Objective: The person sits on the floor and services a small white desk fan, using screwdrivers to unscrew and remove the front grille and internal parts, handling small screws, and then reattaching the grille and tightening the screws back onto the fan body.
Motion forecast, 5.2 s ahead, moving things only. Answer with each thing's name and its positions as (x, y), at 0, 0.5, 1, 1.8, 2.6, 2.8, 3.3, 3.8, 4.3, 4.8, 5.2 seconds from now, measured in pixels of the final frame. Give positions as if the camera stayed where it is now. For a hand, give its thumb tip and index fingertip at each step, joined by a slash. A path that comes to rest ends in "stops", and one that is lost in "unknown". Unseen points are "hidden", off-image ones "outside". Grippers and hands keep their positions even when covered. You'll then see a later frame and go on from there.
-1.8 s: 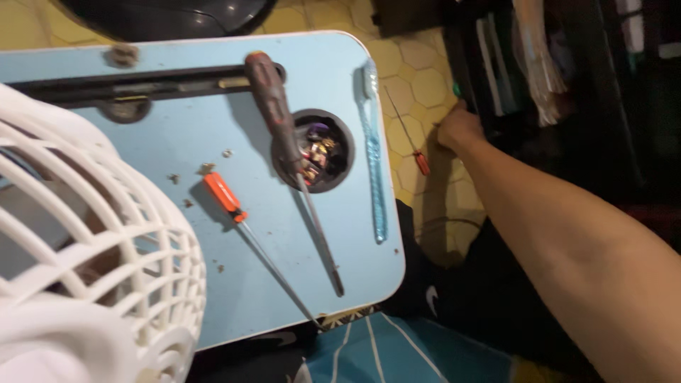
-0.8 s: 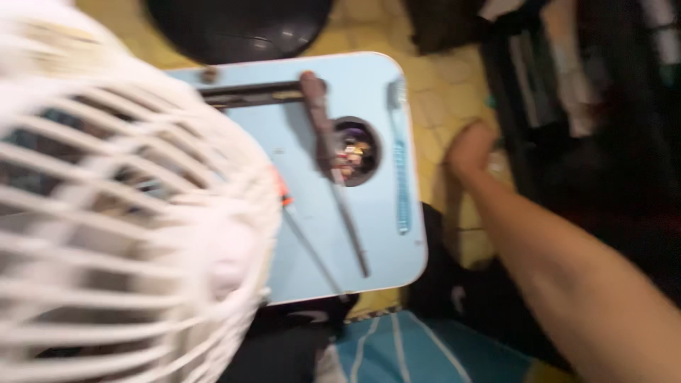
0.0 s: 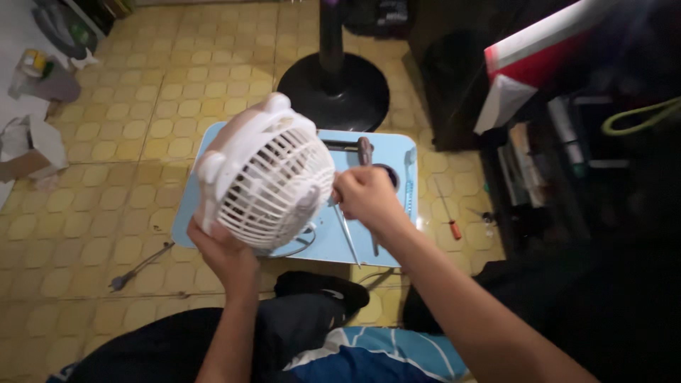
small white desk fan: (264, 176) (258, 178) (256, 179) (242, 176) (202, 188) (198, 193) (143, 181) (124, 177) (226, 189) (247, 202) (264, 211)
left hand: (218, 222)/(201, 210) (240, 202)/(190, 190) (225, 199)/(199, 185) (201, 195)/(191, 201) (141, 214)/(165, 224) (139, 223)/(168, 231) (90, 237)/(121, 226) (69, 248)/(103, 220) (161, 225)/(196, 219) (189, 234)/(220, 232) (212, 253)/(237, 247)
right hand: (338, 175)/(338, 198) (353, 202)/(351, 201) (343, 206)/(346, 203) (356, 198)/(360, 208) (296, 258)/(281, 245) (295, 242)/(282, 219) (304, 187)/(292, 177) (298, 197)/(286, 198) (413, 206)/(409, 211) (433, 230)/(426, 239) (466, 201)/(459, 206)

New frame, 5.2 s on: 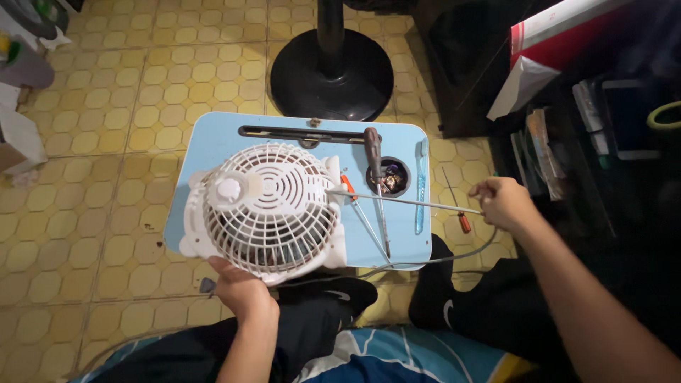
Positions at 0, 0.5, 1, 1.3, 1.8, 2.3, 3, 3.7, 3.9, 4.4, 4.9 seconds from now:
small white desk fan: (266, 211) (262, 211) (263, 212) (264, 208) (264, 208) (264, 208) (266, 227) (267, 215) (268, 214) (267, 217) (264, 219)
orange-handled screwdriver: (359, 206) (359, 206) (359, 206) (359, 206) (359, 206) (359, 206) (359, 204) (369, 259) (372, 228) (393, 207) (379, 221)
small metal screw: hidden hidden (369, 232) (336, 245) (329, 248) (332, 251) hidden hidden hidden hidden hidden
left hand: (211, 257)/(237, 248) (208, 255)/(229, 243) (222, 267)/(243, 252) (283, 290)/(307, 277) (344, 287)/(358, 281) (361, 299)/(365, 288) (342, 286)/(351, 302) (324, 259)/(335, 270) (325, 257)/(336, 267) (327, 260)/(335, 269) (327, 261)/(338, 273)
right hand: (480, 194)/(471, 198) (458, 186)/(462, 187) (373, 237)/(371, 235) (340, 248)/(338, 242) (340, 251)/(331, 243) (348, 264)/(336, 248) (368, 234)/(375, 221) (380, 282)/(386, 284) (383, 283)/(380, 277) (366, 230)/(361, 223) (355, 243)/(351, 235)

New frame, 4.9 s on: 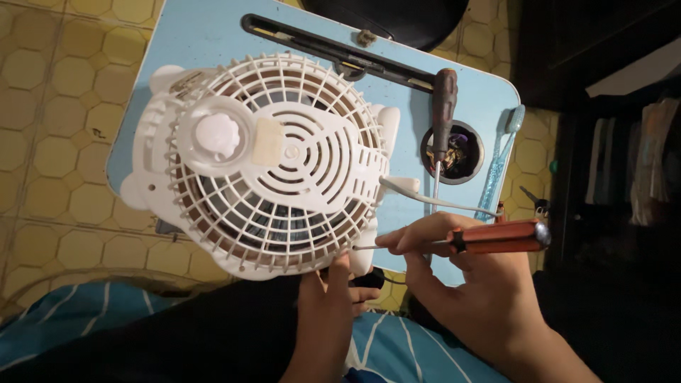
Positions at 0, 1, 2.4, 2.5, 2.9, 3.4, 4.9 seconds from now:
orange-handled screwdriver: (455, 240) (425, 241) (442, 244) (427, 244) (441, 236) (437, 242) (414, 271)
left hand: (342, 248)/(348, 258) (390, 303)/(380, 284) (420, 270)/(427, 235) (416, 266)/(430, 235) (421, 258)/(413, 236) (421, 264)/(417, 239) (392, 278)/(383, 253)
right hand: (404, 257)/(403, 246) (389, 255)/(390, 241) (412, 269)/(465, 229) (425, 290)/(452, 244) (441, 265)/(449, 231) (439, 288)/(457, 231) (428, 304)/(424, 267)

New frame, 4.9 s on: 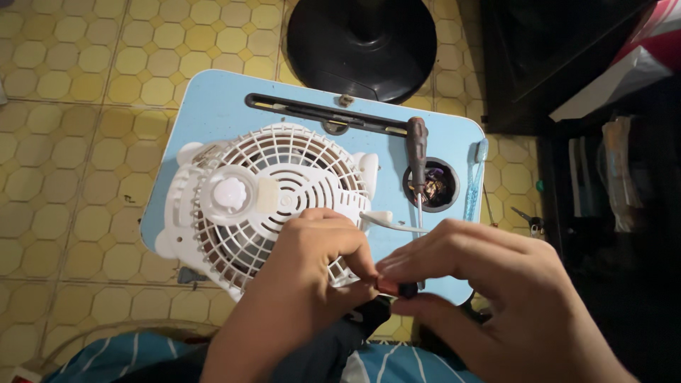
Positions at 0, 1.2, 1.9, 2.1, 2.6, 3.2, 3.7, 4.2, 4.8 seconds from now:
orange-handled screwdriver: (387, 286) (392, 285) (394, 289) (395, 287) (396, 272) (389, 278) (393, 279) (400, 273) (391, 274)
left hand: (375, 296)/(363, 274) (377, 300)/(375, 279) (385, 306)/(378, 278) (380, 296)/(381, 277) (386, 286)/(384, 270) (392, 285)/(394, 266) (397, 291)/(388, 270) (400, 296)/(383, 270) (379, 294)/(376, 271)
right hand: (401, 312)/(394, 282) (405, 325)/(419, 277) (400, 320)/(401, 285) (395, 324)/(405, 290) (391, 303)/(416, 263) (397, 309)/(389, 276) (397, 310)/(393, 272) (397, 304)/(412, 272) (396, 318)/(388, 256)

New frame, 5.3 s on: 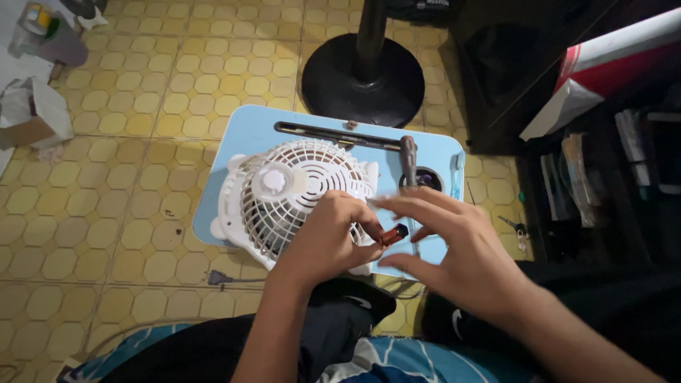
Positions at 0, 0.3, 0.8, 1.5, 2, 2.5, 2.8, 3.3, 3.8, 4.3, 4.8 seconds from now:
orange-handled screwdriver: (389, 236) (388, 241) (389, 241) (388, 236) (393, 233) (399, 232) (366, 184) (300, 181) (293, 183) (317, 194) (339, 200)
small metal screw: hidden hidden hidden hidden hidden hidden hidden (414, 232) (404, 195) (393, 214) (373, 224)
left hand: (381, 253)/(381, 235) (391, 262)/(386, 230) (390, 257)/(382, 238) (388, 252)/(387, 233) (399, 254)/(393, 232) (408, 249)/(392, 230) (386, 196)/(386, 184) (338, 199)/(300, 162) (333, 225)/(300, 168) (344, 231)/(328, 183) (356, 230)/(344, 189)
right hand: (388, 254)/(385, 216) (387, 253)/(383, 233) (399, 251)/(381, 225) (394, 245)/(387, 197) (435, 209)/(426, 189) (394, 237)/(408, 234) (401, 219)/(410, 223) (420, 240)/(425, 233) (410, 201)/(411, 196) (398, 220)/(396, 212) (380, 231)/(377, 224)

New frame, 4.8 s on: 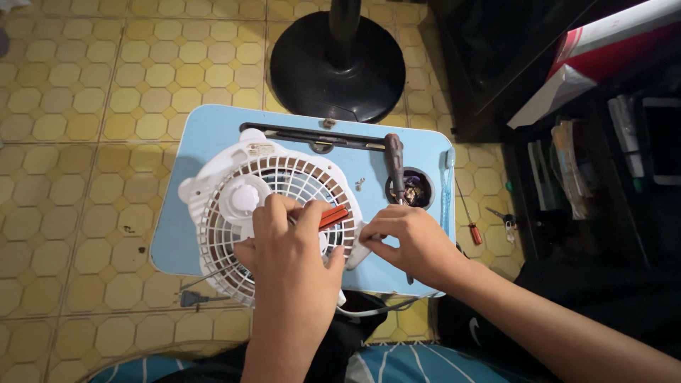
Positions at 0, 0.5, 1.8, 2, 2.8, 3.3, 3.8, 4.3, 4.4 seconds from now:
small white desk fan: (271, 223) (271, 219) (285, 219) stops
orange-handled screwdriver: (321, 221) (324, 224) (436, 253) (465, 203) (413, 225) (400, 229) (394, 237) (385, 242) hidden
left hand: (343, 253)/(326, 208) (344, 255)/(327, 210) (438, 262)/(455, 188) (410, 241)/(400, 161) (379, 222)/(382, 195) (379, 241)/(383, 227) (380, 244)/(383, 233) (376, 251)/(376, 236) (377, 252)/(376, 235)
right hand: (369, 247)/(365, 238) (368, 251)/(363, 241) (426, 270)/(426, 223) (466, 232)/(470, 196) (415, 232)/(409, 217) (427, 239)/(394, 219) (421, 247)/(387, 229) (402, 264)/(381, 226) (394, 269)/(383, 238)

